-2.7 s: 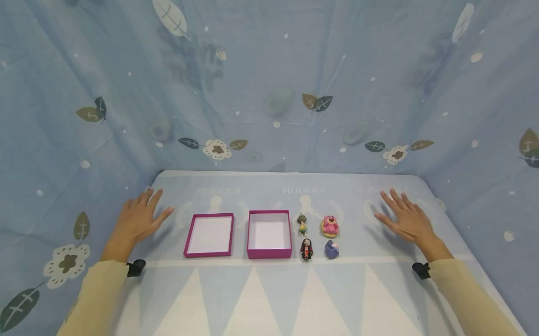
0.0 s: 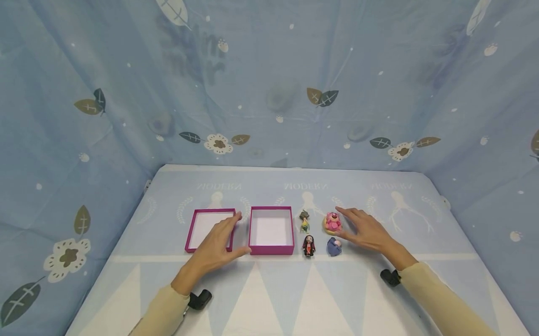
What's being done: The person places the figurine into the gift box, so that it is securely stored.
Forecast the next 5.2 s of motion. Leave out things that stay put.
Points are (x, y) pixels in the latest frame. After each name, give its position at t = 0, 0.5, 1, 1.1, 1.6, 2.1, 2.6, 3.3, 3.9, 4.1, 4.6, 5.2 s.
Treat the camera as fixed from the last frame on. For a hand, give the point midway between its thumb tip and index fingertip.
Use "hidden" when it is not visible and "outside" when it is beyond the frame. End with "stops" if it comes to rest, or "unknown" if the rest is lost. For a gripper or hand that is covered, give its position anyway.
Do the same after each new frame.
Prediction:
pink bear figurine: (333, 223) (333, 223) (333, 223) (333, 223) (333, 222) (333, 223) (333, 221) (325, 215) (315, 213) (310, 213) (297, 216) (287, 221)
right hand: (335, 221) (332, 223) (332, 223) (332, 223) (332, 223) (331, 224) (331, 222) (324, 215) (314, 214) (308, 215) (295, 217) (285, 222)

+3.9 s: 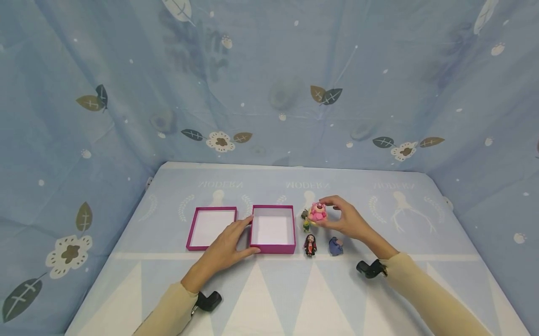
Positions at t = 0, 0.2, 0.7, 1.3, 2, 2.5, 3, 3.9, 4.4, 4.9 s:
pink bear figurine: (318, 213) (312, 213) (299, 215) (289, 220) (281, 221) stops
right hand: (316, 214) (310, 214) (297, 216) (287, 221) (280, 221) stops

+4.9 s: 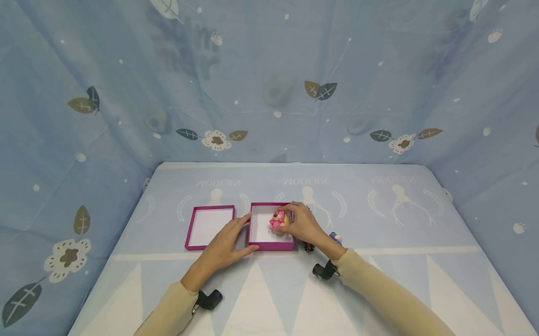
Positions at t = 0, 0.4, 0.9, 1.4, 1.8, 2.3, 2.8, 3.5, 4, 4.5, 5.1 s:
right hand: (274, 221) (274, 221) (275, 221) (275, 221) (275, 220) (275, 221) (274, 220) (276, 219) (289, 215) (307, 217) (330, 227)

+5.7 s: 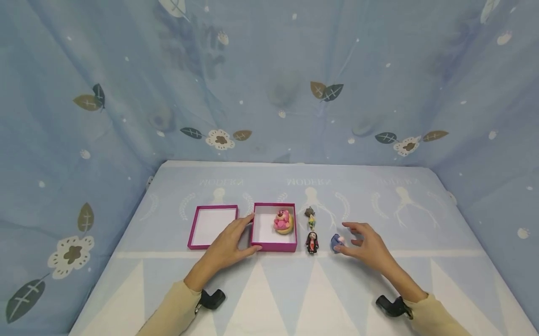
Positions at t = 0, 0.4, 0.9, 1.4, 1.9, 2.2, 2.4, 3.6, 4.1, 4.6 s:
blue donkey figurine: (337, 243) (337, 243) (337, 243) (337, 243) (336, 242) (337, 242) (337, 242) (328, 231) (311, 227) (286, 228)
right hand: (337, 237) (334, 240) (333, 242) (333, 244) (332, 245) (333, 244) (333, 244) (324, 235) (307, 229) (281, 229)

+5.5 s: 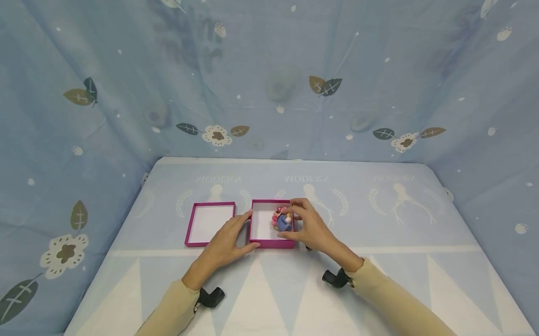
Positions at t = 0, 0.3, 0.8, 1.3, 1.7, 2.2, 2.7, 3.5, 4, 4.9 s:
blue donkey figurine: (285, 223) (283, 224) (282, 226) (281, 226) (279, 227) (279, 229) (278, 230) (280, 230) (280, 236) (282, 237)

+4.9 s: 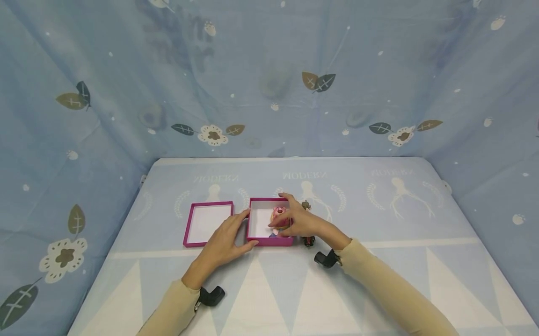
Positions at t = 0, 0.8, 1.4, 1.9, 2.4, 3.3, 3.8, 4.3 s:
right hand: (273, 232) (273, 230) (295, 208) (299, 211) (293, 216) (297, 209) (300, 212) (302, 213)

